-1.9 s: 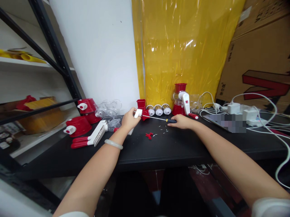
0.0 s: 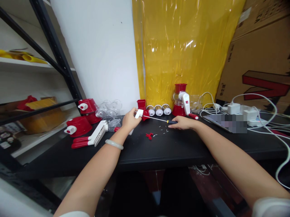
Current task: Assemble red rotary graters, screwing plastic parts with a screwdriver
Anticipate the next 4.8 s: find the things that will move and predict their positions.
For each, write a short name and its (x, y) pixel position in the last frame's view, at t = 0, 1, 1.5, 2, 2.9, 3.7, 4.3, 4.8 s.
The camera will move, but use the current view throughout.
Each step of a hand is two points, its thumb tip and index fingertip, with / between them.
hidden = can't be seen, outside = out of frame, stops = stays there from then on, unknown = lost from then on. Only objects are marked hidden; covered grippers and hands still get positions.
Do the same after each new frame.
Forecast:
long screwdriver with black and yellow handle: (166, 121) (169, 118) (183, 116) (184, 117) (181, 117) (178, 115) stops
white crank handle with red grip: (137, 118) (136, 119) (138, 120) (139, 123) (140, 126) (134, 136) stops
left hand: (139, 118)/(139, 114) (139, 117)/(137, 113) (141, 119)/(140, 115) (142, 123)/(142, 118) (145, 126)/(144, 119) (153, 123)/(151, 124) (153, 123)/(152, 123) (153, 125)/(154, 124)
right hand: (168, 128)/(176, 128) (171, 114)/(178, 120) (189, 110)/(192, 112) (190, 111)/(193, 114) (187, 111)/(191, 114) (184, 109)/(188, 115) stops

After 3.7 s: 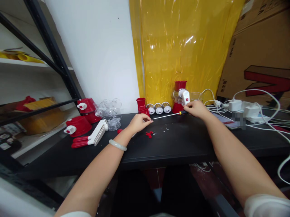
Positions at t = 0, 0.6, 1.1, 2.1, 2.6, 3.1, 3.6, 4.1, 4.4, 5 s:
small metal screw: (156, 133) (156, 133) (156, 133) (156, 133) (156, 133) (157, 133) (157, 129) (152, 121) (153, 120) (152, 118)
left hand: (153, 121)/(151, 122) (153, 122)/(152, 121) (153, 123)/(154, 122) (153, 124)/(153, 124) (157, 128)/(158, 127) (158, 133)/(157, 131) (157, 130)/(155, 129) (152, 124)/(153, 120) (153, 122)/(154, 118) (153, 120)/(153, 116)

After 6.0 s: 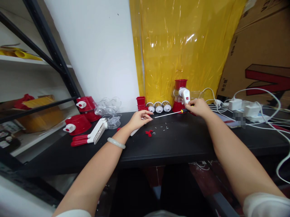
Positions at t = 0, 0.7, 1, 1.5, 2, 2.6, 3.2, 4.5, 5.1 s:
long screwdriver with black and yellow handle: (179, 112) (179, 112) (179, 112) (178, 111) (178, 111) (175, 111) (172, 107) stops
white crank handle with red grip: (135, 131) (135, 131) (135, 131) (135, 131) (135, 131) (139, 125) (136, 109) stops
left hand: (153, 120)/(152, 115) (152, 120)/(152, 115) (152, 120)/(152, 115) (151, 120)/(152, 114) (152, 119)/(152, 114) (144, 125)/(142, 123) (140, 108)/(136, 103) (143, 109)/(134, 103) (142, 110)/(134, 103)
right hand: (186, 105)/(189, 110) (186, 106)/(189, 110) (185, 106)/(188, 110) (184, 104)/(186, 109) (184, 104)/(185, 108) (182, 105)/(185, 108) (182, 100)/(183, 107) stops

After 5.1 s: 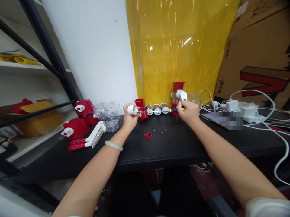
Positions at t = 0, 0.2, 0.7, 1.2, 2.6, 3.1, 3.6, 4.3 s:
long screwdriver with black and yellow handle: (168, 110) (168, 111) (168, 111) (165, 113) (163, 109) stops
left hand: (140, 113)/(132, 106) (140, 112)/(132, 106) (140, 113)/(132, 106) (138, 112)/(132, 106) (135, 113)/(131, 106) stops
right hand: (179, 103)/(181, 111) (179, 103)/(181, 111) (178, 104)/(180, 111) (173, 112)/(172, 109) (175, 104)/(176, 105) (173, 109)/(174, 106) (174, 109)/(174, 105) (174, 105)/(175, 106)

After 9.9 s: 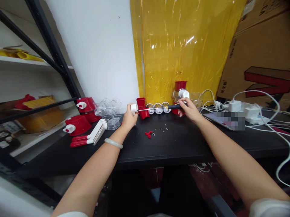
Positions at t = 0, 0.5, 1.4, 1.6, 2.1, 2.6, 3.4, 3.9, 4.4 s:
right hand: (178, 102)/(179, 103) (178, 102)/(178, 103) (176, 105)/(176, 105) (175, 108)/(178, 101) (175, 105)/(177, 107) (174, 108)/(177, 106) (174, 110)/(178, 104) (175, 105)/(178, 108) (175, 107)/(179, 104)

